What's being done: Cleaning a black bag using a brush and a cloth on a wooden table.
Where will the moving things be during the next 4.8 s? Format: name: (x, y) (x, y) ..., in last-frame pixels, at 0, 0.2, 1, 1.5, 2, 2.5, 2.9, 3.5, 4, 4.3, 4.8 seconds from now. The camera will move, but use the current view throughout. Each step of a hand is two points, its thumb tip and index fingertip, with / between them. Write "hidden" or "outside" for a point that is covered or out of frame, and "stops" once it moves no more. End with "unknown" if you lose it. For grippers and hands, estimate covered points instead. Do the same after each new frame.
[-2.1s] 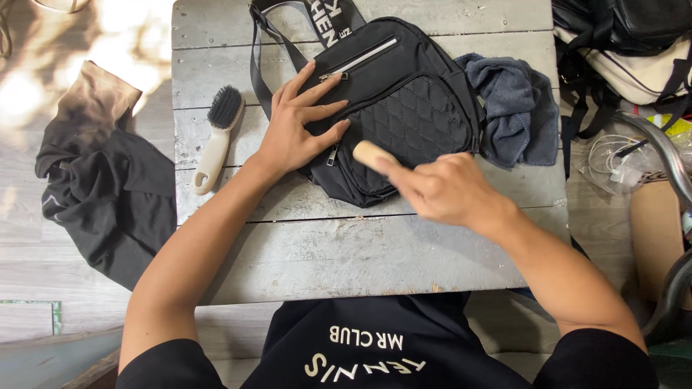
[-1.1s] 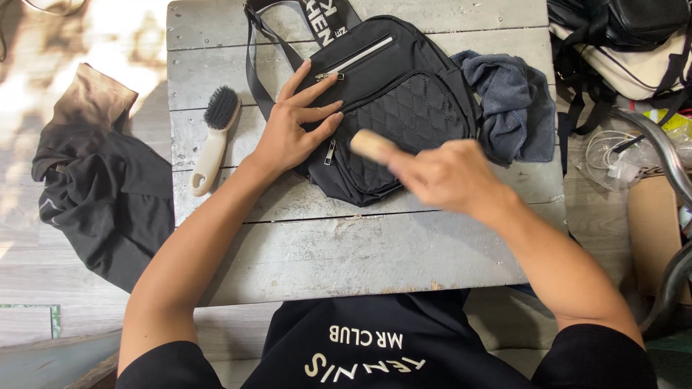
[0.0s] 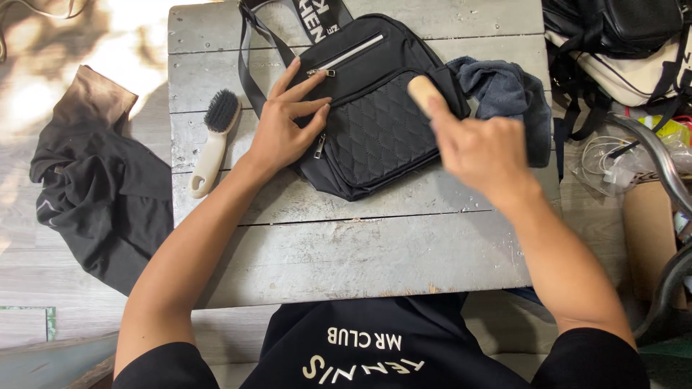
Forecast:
small wooden brush: (436, 110) (381, 177) (390, 176) (407, 167) (387, 162) (398, 145) (375, 172) (370, 203) (360, 234) stops
blue-grey cloth: (508, 97) (508, 97) (508, 97) (508, 97) (508, 97) (508, 97) (508, 97) (508, 97) (508, 97) (508, 97) (493, 100)
right hand: (440, 119)/(425, 93) (391, 188)/(367, 171) (399, 183)/(370, 164) (415, 179)/(388, 163) (388, 168)/(358, 153) (400, 148)/(372, 127) (385, 175)/(355, 157) (392, 204)/(364, 194) (370, 242)/(365, 225) (367, 238)/(366, 221) (485, 74)/(491, 61)

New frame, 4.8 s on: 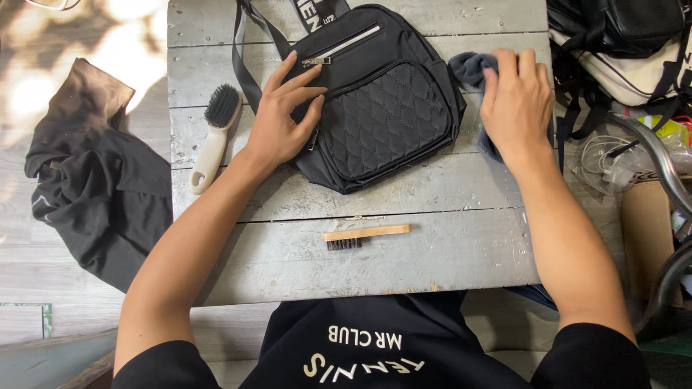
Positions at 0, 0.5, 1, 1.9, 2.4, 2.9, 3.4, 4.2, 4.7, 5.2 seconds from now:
blue-grey cloth: (497, 97) (413, 92) (450, 100) (428, 82) (441, 90) (436, 90) (467, 98) (493, 69) (501, 51) (511, 58)
left hand: (321, 99)/(328, 92) (316, 101)/(332, 89) (317, 100)/(329, 93) (318, 105)/(332, 98) (318, 103)/(331, 96) (319, 105)/(332, 97) (317, 103)/(331, 94) (319, 102)/(329, 95) (320, 101)/(331, 90) (248, 88)/(218, 67)
right hand: (489, 71)/(495, 58) (343, 97)/(332, 87) (426, 111)/(390, 119) (385, 88)/(358, 91) (410, 71)/(386, 75) (408, 75)/(388, 77) (464, 68)/(467, 54) (511, 49)/(509, 26) (491, 50)/(515, 8) (386, 171)/(390, 128)

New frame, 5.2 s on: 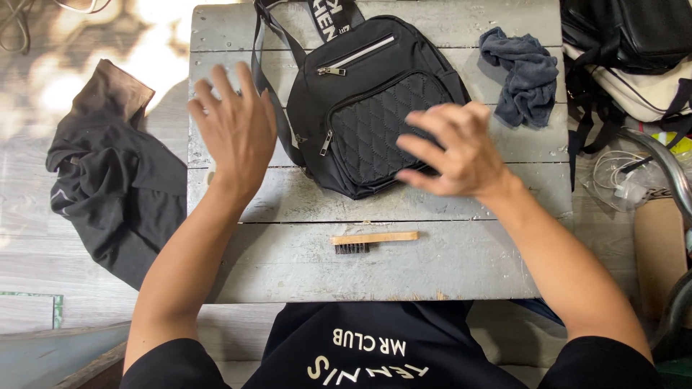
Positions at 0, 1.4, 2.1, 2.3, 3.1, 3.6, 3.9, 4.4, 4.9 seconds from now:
black quilted bag: (379, 106) (407, 95) (412, 96) (408, 95) (385, 81) (378, 82) stops
white plastic scrub brush: hidden (331, 150) (442, 157) (478, 110) (456, 122) (457, 116) (461, 113) (453, 119) (454, 107)
left hand: (265, 92)/(238, 72) (358, 163)/(357, 138) (374, 188)/(371, 133) (329, 97)/(325, 71) (324, 109)/(319, 95) (350, 135)/(343, 108) (358, 147)/(354, 91) (361, 143)/(355, 88) (387, 170)/(393, 132)
right hand: (396, 178)/(402, 136) (420, 166)/(413, 145) (425, 140)/(431, 142) (480, 103)/(496, 123) (451, 119)/(460, 120) (455, 109)/(468, 120) (463, 119)/(460, 105) (462, 130)/(466, 102) (461, 115)/(459, 95)

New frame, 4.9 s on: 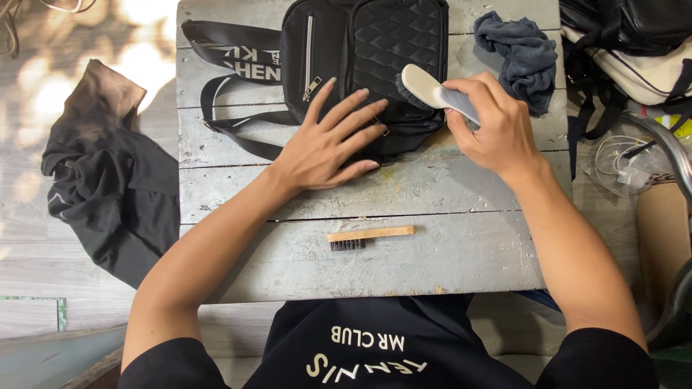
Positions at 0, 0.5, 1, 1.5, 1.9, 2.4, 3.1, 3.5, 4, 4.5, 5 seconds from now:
white plastic scrub brush: (446, 97) (446, 98) (416, 135) (403, 143) (416, 132) (414, 134) (411, 140) (407, 140) (419, 138) (416, 124) (424, 123)
left hand: (379, 165)/(384, 126) (375, 161)/(388, 119) (372, 175)/(377, 112) unknown
right hand: (454, 106)/(451, 85) (452, 105)/(448, 86) (422, 136)/(406, 135) (417, 138)/(388, 140) (424, 127)/(403, 126) (422, 133)/(403, 131) (404, 146)/(410, 131) (399, 149)/(406, 134) (410, 143)/(420, 132) (406, 127)/(415, 114) (416, 123)/(422, 114)

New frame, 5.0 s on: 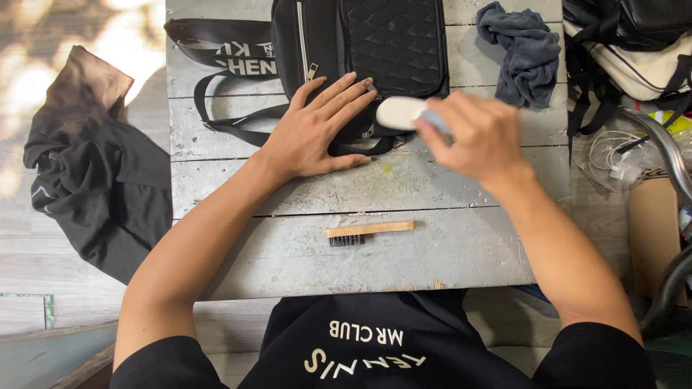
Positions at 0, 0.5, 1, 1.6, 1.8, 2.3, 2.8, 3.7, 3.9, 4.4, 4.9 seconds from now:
black quilted bag: (360, 61) (362, 52) (349, 53) (359, 55) (359, 51) stops
white plastic scrub brush: (426, 117) (447, 103) (459, 80) (413, 127) (461, 85) (432, 105) (446, 93) (417, 118) (426, 109) (414, 119) (402, 131)
left hand: (371, 160)/(375, 91) (335, 102)/(318, 95) (332, 140)/(328, 117) (350, 135)/(349, 116) (332, 142)/(329, 102) (326, 126)/(321, 106) (336, 125)/(334, 117) (348, 129)/(342, 131) (348, 130)/(344, 129) stops
right hand: (418, 117)/(424, 107) (441, 104)/(452, 95) (452, 79)/(466, 72) (405, 133)/(401, 116) (453, 90)/(452, 68) (422, 109)/(418, 91) (434, 98)/(436, 74) (407, 119)/(402, 101) (417, 111)/(409, 93) (405, 125)/(396, 104) (396, 134)/(386, 114)

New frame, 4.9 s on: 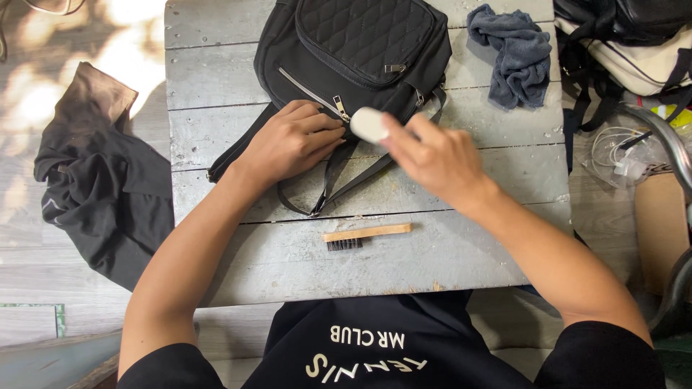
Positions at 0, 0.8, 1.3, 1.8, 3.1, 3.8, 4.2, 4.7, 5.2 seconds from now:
white plastic scrub brush: (395, 136) (434, 100) (441, 90) (445, 90) (449, 87) (413, 134) (412, 125) (389, 97) (365, 85)
left hand: (344, 138)/(341, 135) (337, 135)/(337, 115) (298, 101)/(283, 72) (290, 118)/(276, 85) (312, 129)/(317, 80) (320, 140)/(324, 92) (324, 142)/(325, 96) stops
right hand: (388, 139)/(378, 120) (425, 107)/(424, 83) (437, 101)/(436, 73) (442, 99)/(440, 70) (447, 97)/(445, 69) (410, 146)/(398, 119) (405, 133)/(401, 107) (398, 92)/(374, 85) (354, 92)/(351, 74)

